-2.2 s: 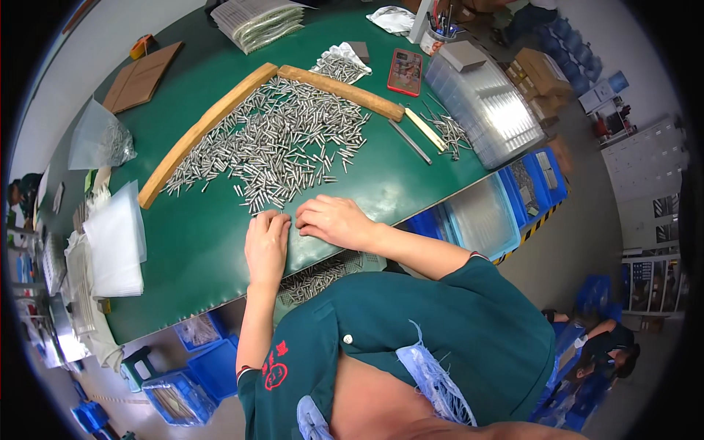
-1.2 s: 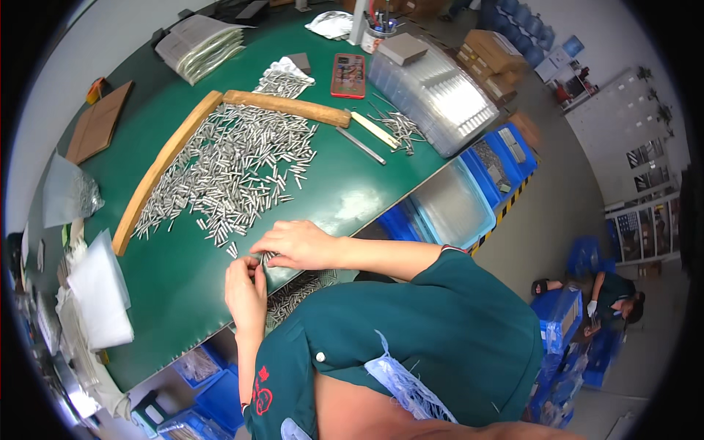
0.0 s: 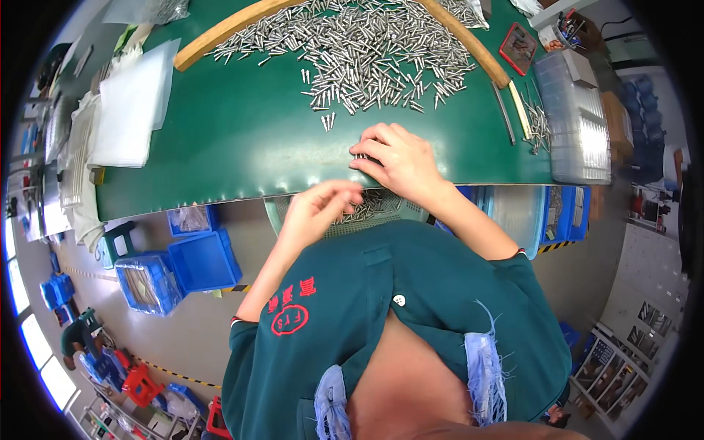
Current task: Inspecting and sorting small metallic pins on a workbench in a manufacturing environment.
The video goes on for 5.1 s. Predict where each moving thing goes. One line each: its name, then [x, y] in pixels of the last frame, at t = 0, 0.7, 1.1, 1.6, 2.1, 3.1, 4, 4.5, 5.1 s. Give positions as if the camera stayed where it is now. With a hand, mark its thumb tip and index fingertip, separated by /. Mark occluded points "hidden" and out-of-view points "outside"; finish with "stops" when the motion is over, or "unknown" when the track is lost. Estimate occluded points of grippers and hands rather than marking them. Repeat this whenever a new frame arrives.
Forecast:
bunch of small metal pins: [361, 157] [361, 192] [359, 194] [356, 194] [378, 156] hidden hidden hidden hidden
bunch of small metal pins: hidden hidden hidden hidden hidden hidden [347, 143] [358, 155] [360, 157]
left hand: [346, 193]/[357, 186] [370, 191]/[386, 198] [363, 193]/[373, 202] [367, 195]/[378, 207] [349, 190]/[361, 181] [318, 132]/[331, 117] [317, 113]/[311, 106] [342, 162]/[334, 152] [347, 169]/[340, 158]
right hand: [356, 166]/[361, 155] [373, 207]/[359, 187] [370, 206]/[358, 188] [366, 197]/[355, 185] [380, 140]/[367, 147] [361, 161]/[358, 153] [341, 153]/[345, 140] [357, 167]/[358, 147] [364, 168]/[363, 148]

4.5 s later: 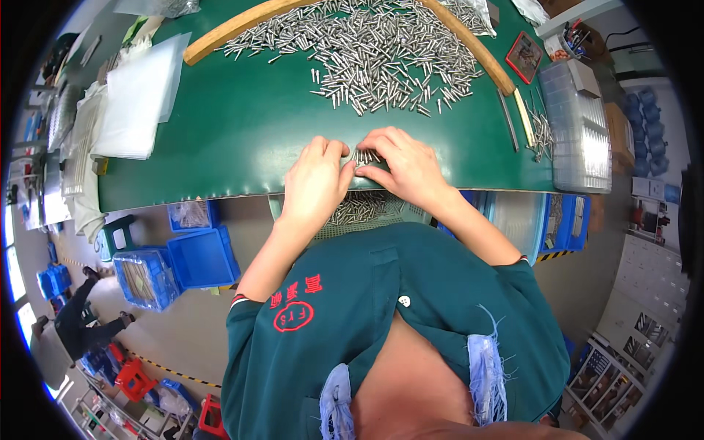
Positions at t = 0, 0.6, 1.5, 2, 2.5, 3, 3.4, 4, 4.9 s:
bunch of small metal pins: [364, 157] [366, 159] [369, 159] [373, 160] [372, 163] [367, 192] [364, 191] [360, 190] [348, 167]
left hand: [348, 164]/[341, 153] [353, 170]/[347, 159] [357, 170]/[348, 160] [354, 174]/[354, 164] [355, 190]/[364, 182] [361, 194]/[379, 194] [363, 191]/[378, 197] [364, 194]/[376, 197] [352, 169]/[360, 164]
right hand: [363, 169]/[365, 149] [370, 170]/[370, 150] [378, 171]/[372, 145] [376, 173]/[375, 140] [373, 173]/[368, 156] [371, 200]/[364, 185] [367, 206]/[360, 186] [371, 202]/[356, 184] [366, 170]/[347, 142]

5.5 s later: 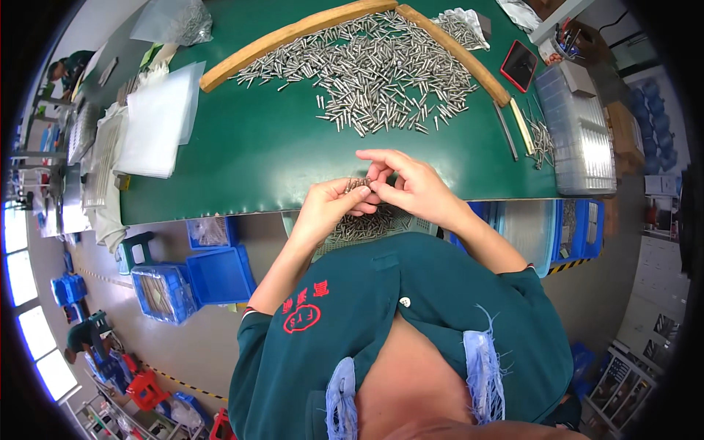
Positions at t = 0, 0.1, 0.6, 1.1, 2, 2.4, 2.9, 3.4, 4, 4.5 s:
bunch of small metal pins: [357, 185] [358, 185] [358, 186] [373, 186] hidden hidden hidden hidden hidden hidden
bunch of small metal pins: hidden hidden hidden hidden hidden [366, 154] [367, 166] [371, 172] stops
left hand: [364, 187]/[372, 190] [364, 187]/[373, 190] [363, 188]/[370, 188] [367, 207]/[374, 200] [345, 156]/[344, 146] [365, 166]/[357, 147] [360, 176]/[359, 160] [367, 178]/[364, 166] [357, 185]/[351, 168] [348, 183]/[350, 171]
right hand: [378, 186]/[359, 154] [378, 187]/[360, 152] [371, 191]/[358, 179] [372, 171]/[366, 183] [385, 152]/[383, 142] [381, 162]/[375, 148] [379, 175]/[371, 154] [385, 169]/[378, 161] [374, 183]/[371, 162] [365, 188]/[370, 168]

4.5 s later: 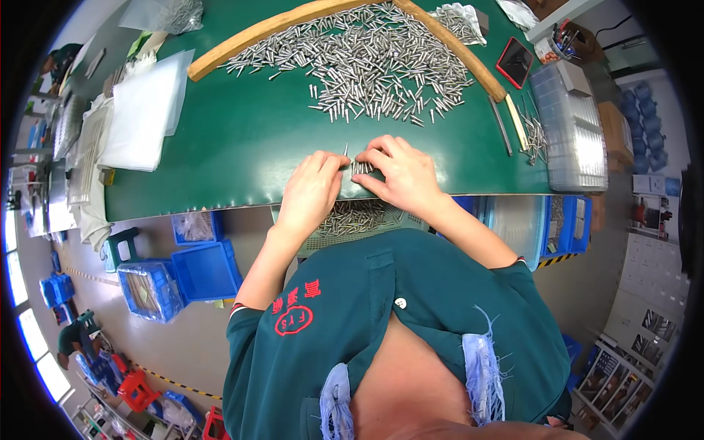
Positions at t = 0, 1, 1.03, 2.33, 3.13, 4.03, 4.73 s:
bunch of small metal pins: [361, 168] [353, 168] [354, 168] [354, 171] [359, 198] [355, 186] [352, 190]
left hand: [340, 175]/[342, 163] [344, 177]/[341, 168] [347, 178]/[344, 166] [345, 186]/[339, 176] [357, 206]/[374, 207] [356, 188]/[369, 190] [356, 193]/[367, 195]
right hand: [358, 180]/[362, 160] [359, 170]/[364, 160] [361, 166]/[364, 158] [372, 182]/[369, 165] [366, 199]/[362, 191] [369, 191]/[346, 167] [365, 192]/[354, 182]

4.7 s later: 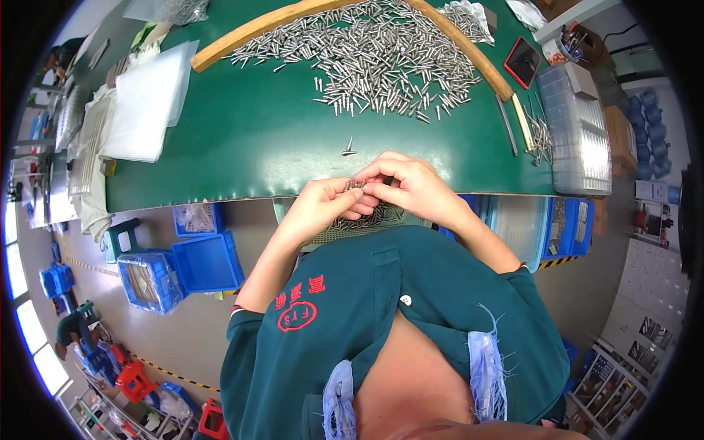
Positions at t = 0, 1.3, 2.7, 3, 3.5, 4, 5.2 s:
bunch of small metal pins: hidden hidden hidden hidden [357, 135] [356, 135] [357, 156]
left hand: [359, 188]/[370, 191] [358, 190]/[360, 188] [325, 150]/[327, 141] [330, 117]/[334, 107] [340, 125]/[337, 118] [339, 125]/[340, 112] [348, 166]/[340, 156]
right hand: [369, 189]/[358, 178] [367, 187]/[353, 168] [345, 167]/[352, 156] [354, 156]/[356, 147] [358, 150]/[363, 136] [362, 144]/[362, 133] [365, 164]/[359, 146]

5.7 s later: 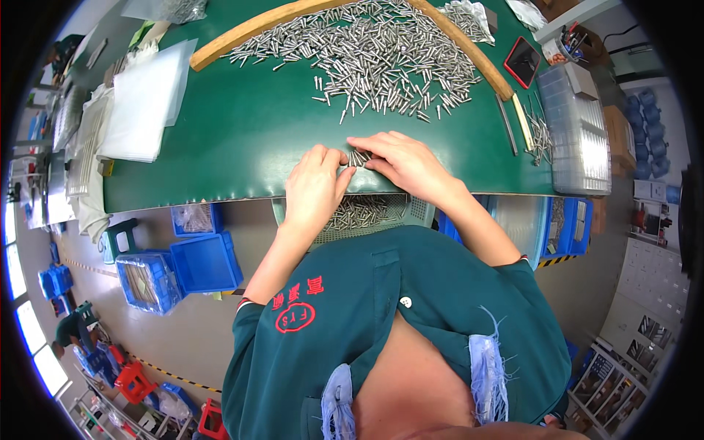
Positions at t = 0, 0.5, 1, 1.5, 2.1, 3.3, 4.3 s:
bunch of small metal pins: [357, 158] [356, 160] [357, 162] [355, 168] hidden [354, 192] hidden
left hand: [348, 170]/[339, 162] [344, 171]/[340, 162] [349, 171]/[342, 160] [346, 194]/[350, 188] [369, 196]/[382, 202] [365, 199]/[369, 197] [320, 138]/[324, 130]
right hand: [372, 166]/[352, 142] [372, 160]/[351, 140] [369, 170]/[350, 150] [360, 176]/[358, 165] [375, 211]/[364, 195] [363, 186]/[356, 181] [363, 174]/[358, 164]

